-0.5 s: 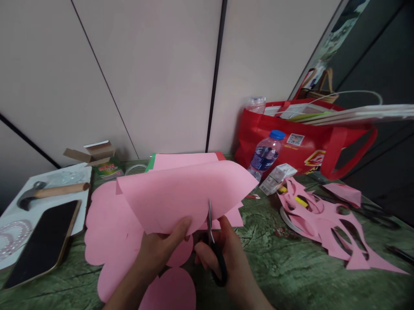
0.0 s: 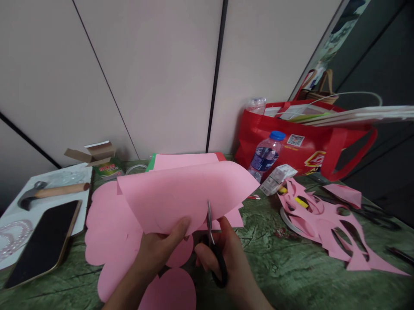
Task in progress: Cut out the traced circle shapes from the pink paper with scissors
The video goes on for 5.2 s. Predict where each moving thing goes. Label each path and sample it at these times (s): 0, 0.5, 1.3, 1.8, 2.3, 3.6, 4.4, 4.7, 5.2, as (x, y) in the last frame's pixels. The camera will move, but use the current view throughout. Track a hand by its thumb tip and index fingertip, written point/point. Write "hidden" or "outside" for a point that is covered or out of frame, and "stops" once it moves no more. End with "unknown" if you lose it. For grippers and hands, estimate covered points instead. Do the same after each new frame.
left hand: (187, 216)/(185, 227) (184, 213)/(182, 216) (195, 222)/(188, 247) (194, 223)/(185, 249) unknown
right hand: (189, 244)/(202, 218) (187, 246)/(203, 223) (188, 247)/(204, 227) (188, 246)/(203, 218) (188, 244)/(200, 230) (190, 252)/(190, 240) (192, 251)/(193, 249) stops

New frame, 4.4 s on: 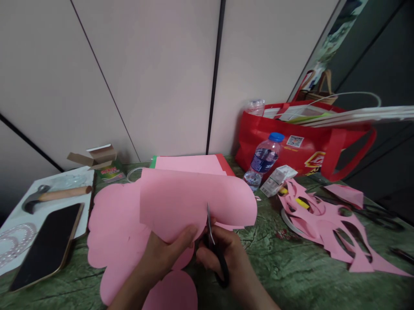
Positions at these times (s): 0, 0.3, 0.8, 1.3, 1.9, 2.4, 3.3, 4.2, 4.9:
left hand: (194, 225)/(190, 235) (192, 225)/(188, 238) (191, 224)/(185, 235) (189, 225)/(182, 233) (188, 220)/(182, 224) (187, 216)/(184, 212) (193, 222)/(189, 212) stops

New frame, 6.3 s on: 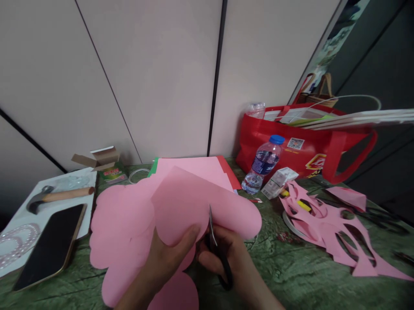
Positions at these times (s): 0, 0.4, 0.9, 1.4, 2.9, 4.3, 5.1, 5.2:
right hand: (195, 262)/(203, 252) (197, 258)/(203, 250) (197, 256)/(200, 248) (198, 251)/(202, 250) (200, 258)/(203, 252) (200, 252)/(203, 248) stops

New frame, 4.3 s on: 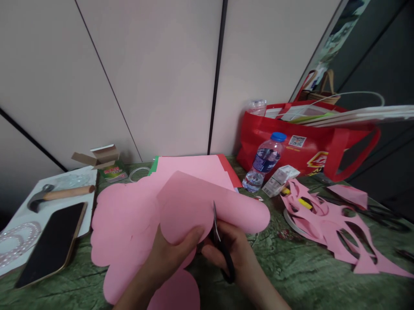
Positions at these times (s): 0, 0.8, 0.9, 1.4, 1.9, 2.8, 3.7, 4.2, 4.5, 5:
left hand: (198, 223)/(193, 208) (197, 223)/(191, 203) (197, 223)/(191, 205) (198, 222)/(189, 205) (196, 222)/(188, 206) (194, 221)/(187, 206) (192, 218)/(193, 217) (201, 224)/(198, 223) (198, 222)/(191, 234) (201, 222)/(193, 233)

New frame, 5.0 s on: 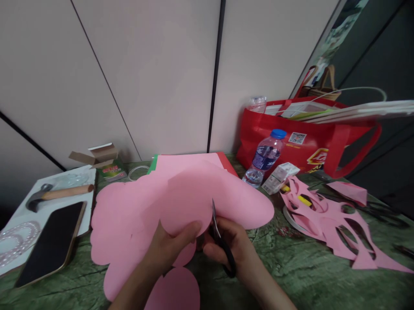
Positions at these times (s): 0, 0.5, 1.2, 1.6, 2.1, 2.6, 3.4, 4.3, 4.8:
black-handled scissors: (219, 237) (219, 237) (220, 237) (220, 236) (219, 237) (218, 237) (217, 236) (219, 242) (213, 247)
left hand: (200, 221)/(193, 232) (200, 221)/(193, 232) (199, 221)/(192, 235) (199, 221)/(193, 234) (197, 222)/(190, 233) (191, 213)/(187, 240) (190, 214)/(185, 239) (189, 225)/(196, 221) unknown
right hand: (205, 250)/(205, 243) (202, 247)/(205, 242) (203, 245)/(203, 246) (203, 246)/(205, 246) (202, 249)/(207, 247) (198, 251)/(203, 244) (199, 247)/(204, 245) (199, 260)/(202, 242) (201, 274)/(195, 245)

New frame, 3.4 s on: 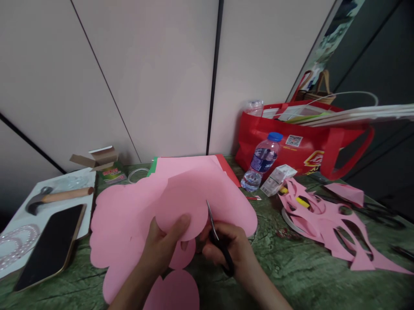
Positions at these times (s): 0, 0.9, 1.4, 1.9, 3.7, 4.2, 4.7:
pink paper sheet with traced circles: (204, 198) (199, 199) hidden hidden hidden (219, 202) (219, 203)
black-handled scissors: (216, 238) (218, 243) (211, 248) (212, 245) (216, 240) stops
left hand: (189, 215)/(184, 240) (188, 226)/(196, 222) unknown
right hand: (198, 249)/(203, 247) (198, 261)/(201, 243) (200, 274)/(194, 247) (205, 266)/(199, 255) (203, 251)/(200, 251) (204, 250)/(202, 252) (203, 250)/(203, 248)

